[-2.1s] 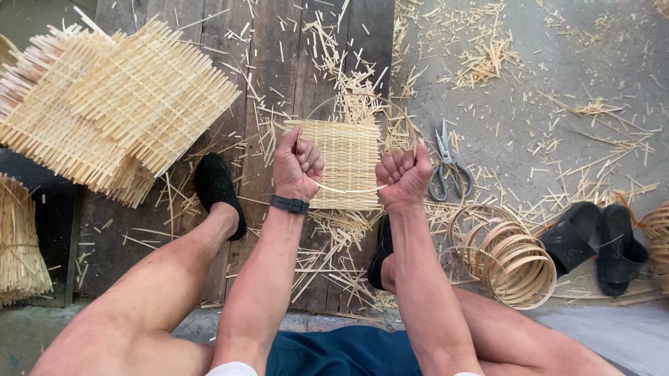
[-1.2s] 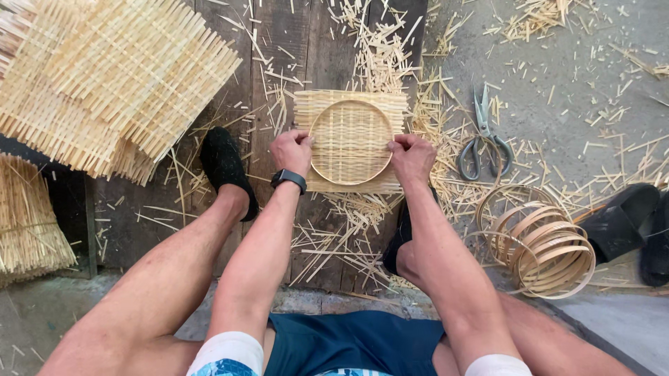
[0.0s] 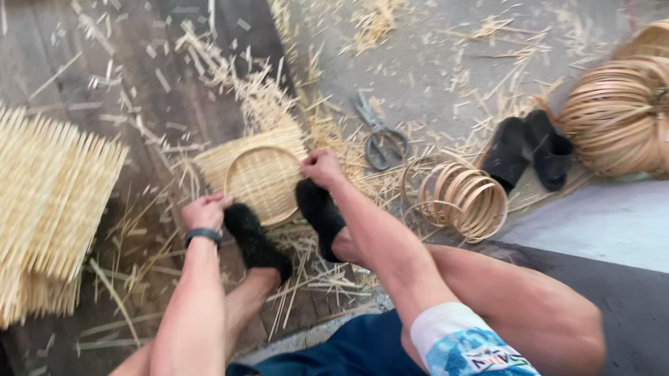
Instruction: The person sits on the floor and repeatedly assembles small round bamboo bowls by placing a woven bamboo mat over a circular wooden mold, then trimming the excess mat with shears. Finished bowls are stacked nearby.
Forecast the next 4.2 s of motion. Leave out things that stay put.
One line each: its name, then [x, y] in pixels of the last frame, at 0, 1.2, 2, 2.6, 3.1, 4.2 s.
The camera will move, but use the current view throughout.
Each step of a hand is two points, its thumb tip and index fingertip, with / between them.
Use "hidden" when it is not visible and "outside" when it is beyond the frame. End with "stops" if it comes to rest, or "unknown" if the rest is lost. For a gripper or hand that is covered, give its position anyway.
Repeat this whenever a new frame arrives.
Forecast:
round wooden mold: hidden hidden hidden hidden [298, 181] [274, 187]
woven bamboo mat: [258, 180] [277, 169] [280, 174] [269, 201] [270, 156] [266, 162]
thin bamboo hoop: [264, 186] [280, 179] [280, 182] [272, 201] [272, 160] hidden
left hand: [231, 197]/[224, 194] [260, 153]/[256, 146] [256, 154]/[255, 150] [251, 160]/[248, 166] [268, 170]/[250, 157] [296, 200]/[278, 161]
right hand: [304, 170]/[305, 168] [266, 227]/[254, 190] [268, 225]/[256, 202] [266, 158]/[280, 171] [379, 120]/[388, 121] [390, 173]/[394, 170]

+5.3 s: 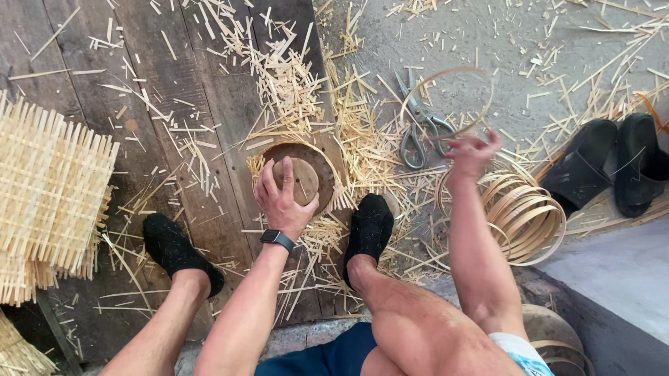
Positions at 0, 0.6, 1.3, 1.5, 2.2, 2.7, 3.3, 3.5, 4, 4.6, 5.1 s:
metal shears: [420, 120] [414, 140] [362, 160] [352, 158] [347, 150] [346, 151] [353, 150] [340, 146] [350, 154] stops
woven bamboo mat: [296, 144] [286, 139] [283, 142] [287, 148] [287, 144] [286, 145] [282, 142] [283, 141] [287, 143] hidden hidden
thin bamboo hoop: [447, 107] [460, 114] stops
left hand: [317, 196]/[288, 156] [320, 185]/[281, 153] [321, 198]/[300, 156] [320, 204]/[310, 159] [327, 195]/[298, 152] [316, 215]/[310, 159] [312, 208]/[304, 158] [309, 215]/[317, 165] [312, 207]/[309, 162] [318, 197]/[295, 154] [309, 210]/[309, 163]
right hand: [453, 134]/[481, 126] [409, 175]/[418, 160] [379, 169]/[389, 162] [372, 162]/[382, 154] [366, 158]/[379, 144] [367, 156]/[375, 142] [373, 155]/[383, 143] [361, 156]/[368, 140] [375, 153]/[380, 145] [375, 155]/[381, 144] [367, 162]/[384, 146]

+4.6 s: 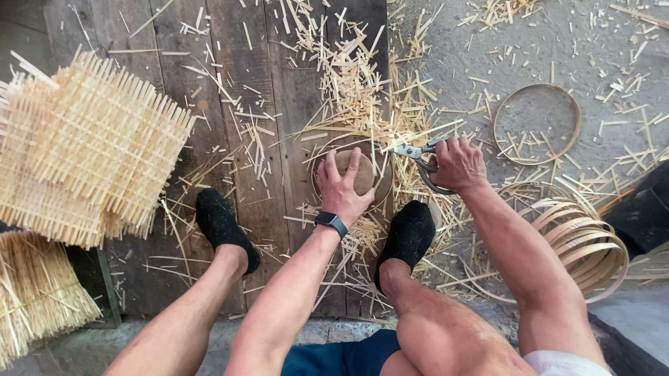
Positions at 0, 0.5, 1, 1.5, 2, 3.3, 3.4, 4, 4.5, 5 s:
metal shears: [414, 153] [415, 151] [425, 151] [440, 136] [478, 144] stops
round wooden mold: [351, 174] [354, 176] [349, 178] [351, 181] [366, 190] [357, 187] [351, 181] [349, 196] [379, 198] [404, 205]
woven bamboo mat: hidden hidden hidden hidden hidden hidden hidden [328, 185] [321, 190] outside
thin bamboo hoop: hidden hidden hidden hidden hidden hidden hidden [338, 194] [321, 190] outside
left hand: [372, 191]/[359, 145] [361, 202]/[370, 156] [369, 202]/[365, 149] [369, 210]/[374, 155] [366, 142]/[359, 148] [318, 191]/[321, 187] [331, 209]/[332, 199] [324, 209]/[321, 198] [290, 173]/[294, 169] [291, 132]/[295, 129]
right hand: [435, 160]/[444, 150] [425, 165]/[446, 152] [444, 161]/[453, 160] [441, 156]/[460, 160] [399, 180]/[404, 174] [393, 194]/[393, 192] [387, 204]/[385, 204] [365, 208]/[393, 168] [399, 207]/[386, 185] [428, 215]/[412, 207]

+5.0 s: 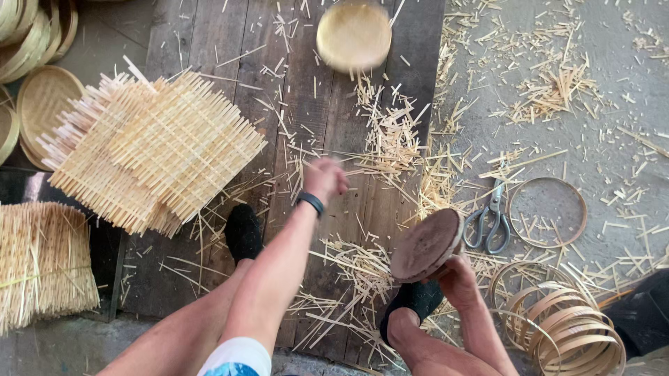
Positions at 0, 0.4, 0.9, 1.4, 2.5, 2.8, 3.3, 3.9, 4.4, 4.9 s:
round wooden mold: [428, 245] [373, 216] [365, 206] hidden hidden hidden hidden hidden hidden hidden
thin bamboo hoop: [547, 212] [547, 212] [547, 212] [547, 212] [525, 186] [404, 219] [416, 282] [389, 184] [380, 193] [382, 205]
woven bamboo mat: [186, 144] [186, 144] [229, 134] [373, 207] stops
left hand: [337, 163]/[339, 162] [350, 207]/[340, 190] [259, 174]/[260, 166] [333, 211]/[307, 192] [339, 175]/[335, 167] [379, 169]/[391, 169] [381, 178]/[390, 228] [302, 170]/[318, 184] [327, 164]/[333, 182] [343, 195]/[341, 193]
right hand: [450, 257]/[434, 249] [403, 224]/[401, 220] [413, 217]/[405, 215] [401, 216]/[405, 212] [531, 225]/[520, 221] [447, 283]/[442, 250] [389, 234]/[385, 234] [455, 167]/[436, 186] [427, 187]/[423, 193] [419, 207]/[425, 198]

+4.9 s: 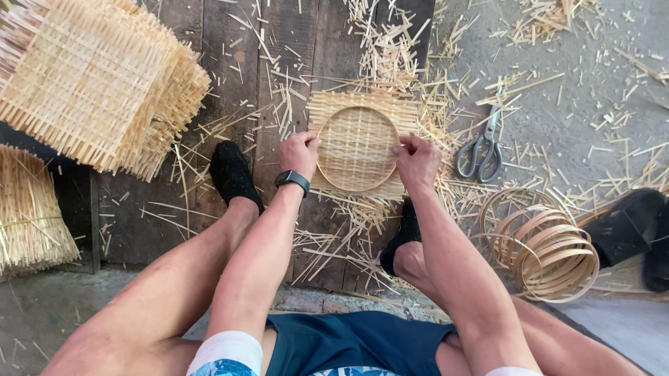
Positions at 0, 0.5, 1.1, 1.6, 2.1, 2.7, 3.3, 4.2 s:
metal shears: [487, 139] [487, 139] [487, 139] [487, 139] [487, 139] [487, 139] [487, 139] [472, 154]
woven bamboo mat: [361, 144] [361, 144] [361, 144] [359, 138] [368, 125] [361, 132] [369, 138] [361, 130]
left hand: [317, 139]/[314, 137] [318, 136]/[311, 141] [316, 132]/[319, 125] [332, 115]/[331, 105] [365, 107]/[367, 100] [362, 109]/[363, 109] [368, 109]/[364, 105] [389, 168]/[375, 126]
right hand: [396, 148]/[401, 139] [395, 140]/[402, 133] [394, 147]/[400, 138] [383, 141]/[406, 110] [350, 174]/[342, 136] [359, 136]/[363, 109] [405, 87]/[397, 91] [463, 167]/[482, 165]

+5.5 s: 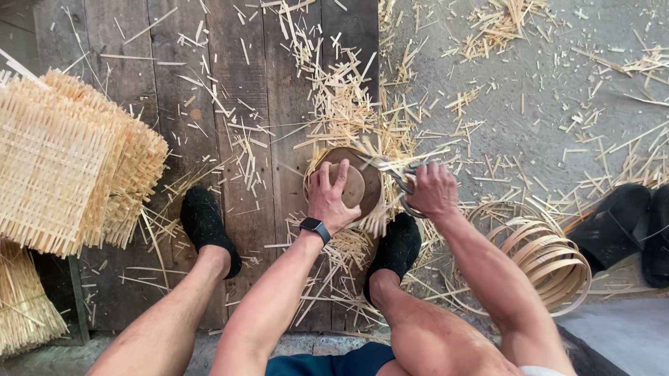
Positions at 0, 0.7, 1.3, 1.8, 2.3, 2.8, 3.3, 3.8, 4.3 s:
metal shears: [395, 172] [394, 168] [398, 169] [398, 170] [397, 164] [387, 161] [403, 170] [408, 173] [447, 146]
woven bamboo mat: [343, 153] [338, 157] [330, 173] [312, 169] [319, 154] [342, 141] [350, 149] hidden hidden
left hand: [356, 208]/[346, 159] [370, 205]/[361, 157] [368, 203]/[350, 152] [363, 204]/[346, 156] [363, 204]/[369, 161] [359, 202]/[362, 157] [364, 211]/[360, 163] [346, 222]/[368, 183] [361, 217]/[366, 166]
right hand: [413, 177]/[425, 174] [415, 187]/[425, 171] [418, 178]/[423, 166] [423, 178]/[429, 169] [412, 176]/[426, 162] [408, 173]/[417, 162] [421, 179]/[428, 171] [421, 179]/[433, 174] [441, 167]/[461, 165]

